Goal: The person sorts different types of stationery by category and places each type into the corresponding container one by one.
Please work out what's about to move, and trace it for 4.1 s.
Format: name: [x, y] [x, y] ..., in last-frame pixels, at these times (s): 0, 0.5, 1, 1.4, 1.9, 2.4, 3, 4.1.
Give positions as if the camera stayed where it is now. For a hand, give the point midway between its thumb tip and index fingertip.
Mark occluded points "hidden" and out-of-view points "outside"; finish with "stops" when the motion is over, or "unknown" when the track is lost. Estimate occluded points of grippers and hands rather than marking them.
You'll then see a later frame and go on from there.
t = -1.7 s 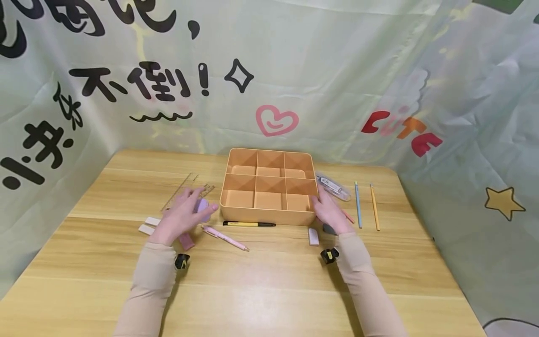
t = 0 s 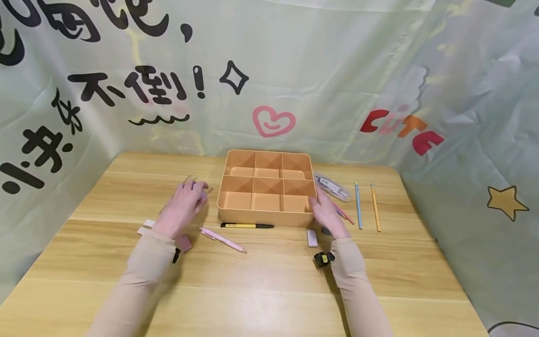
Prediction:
purple pencil sharpener: [202, 196] [222, 180] [237, 193] stops
left hand: [209, 195] [232, 178] [247, 192] [246, 198] [245, 198] [249, 197] [242, 186] [240, 185]
right hand: [315, 187] [315, 189] [315, 189] [315, 188] [316, 189] [315, 188] [315, 189] [328, 181]

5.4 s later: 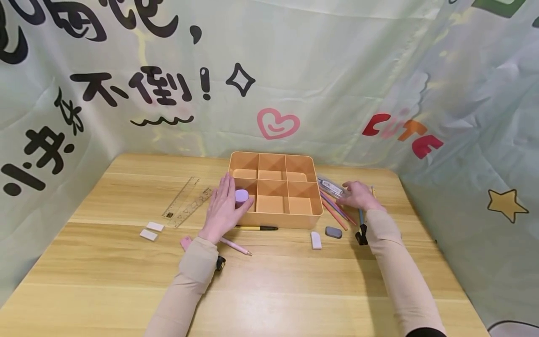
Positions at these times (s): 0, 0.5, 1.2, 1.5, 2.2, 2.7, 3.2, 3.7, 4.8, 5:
clear plastic compass case: [332, 188] [332, 188] [333, 186] [336, 177] [341, 162] [326, 165] [318, 168] [312, 168] [307, 172] [306, 172]
right hand: [345, 193] [345, 193] [348, 191] [353, 182] [356, 167] [343, 167] [331, 166] [324, 166] [316, 170] [316, 169]

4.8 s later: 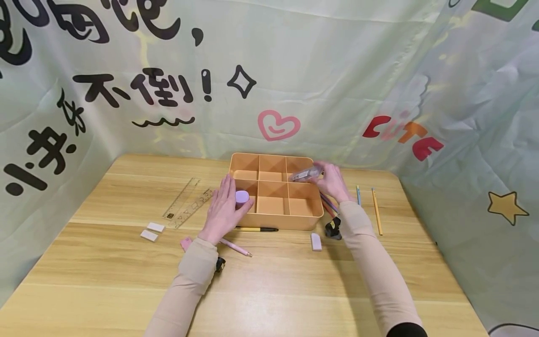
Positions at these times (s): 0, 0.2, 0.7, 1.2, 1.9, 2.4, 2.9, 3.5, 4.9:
right hand: [316, 171] [317, 171] [318, 169] [323, 167] [332, 176] [315, 191] [303, 196] stops

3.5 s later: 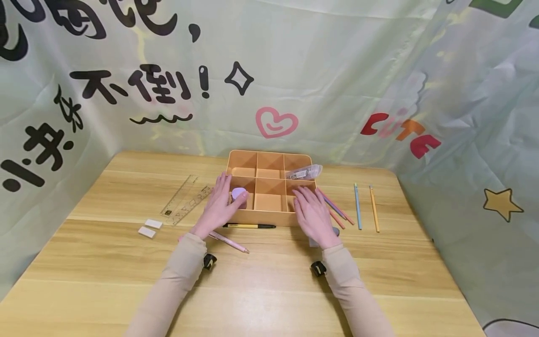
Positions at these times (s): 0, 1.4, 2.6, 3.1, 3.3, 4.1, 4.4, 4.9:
clear patterned ruler: [190, 205] [197, 200] [197, 200] [198, 199] [198, 199] [194, 184] [192, 178] [187, 164]
left hand: [241, 183] [191, 207] [190, 213] [188, 213] [189, 212] [183, 188] [181, 179] [178, 165]

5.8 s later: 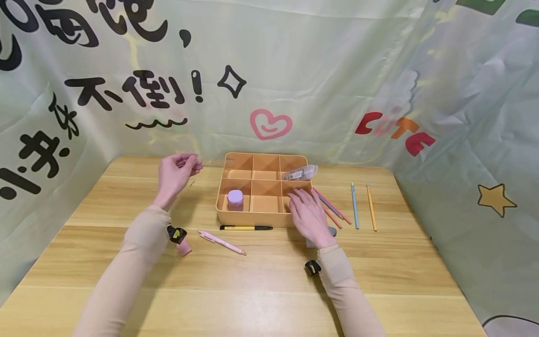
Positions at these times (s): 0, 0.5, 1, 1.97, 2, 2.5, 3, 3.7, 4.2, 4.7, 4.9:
clear patterned ruler: [211, 164] [224, 168] [230, 172] stops
left hand: [200, 156] [215, 157] [220, 161] [225, 165] [225, 165] [223, 168] [222, 168] [215, 160] [182, 180] [167, 203] [168, 206]

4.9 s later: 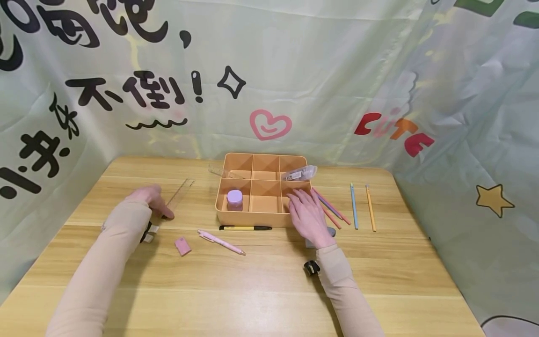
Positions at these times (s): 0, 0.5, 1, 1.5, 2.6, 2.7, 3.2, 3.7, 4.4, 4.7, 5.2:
clear plain ruler: [178, 197] [177, 197] [177, 197] [178, 195] [170, 164] [171, 162] [177, 152] [191, 148] [211, 153] [219, 157] [224, 166]
left hand: [167, 206] [166, 205] [166, 215] [168, 217] [164, 185] [165, 183] [169, 169] [176, 159] [196, 153] [204, 153] [212, 154]

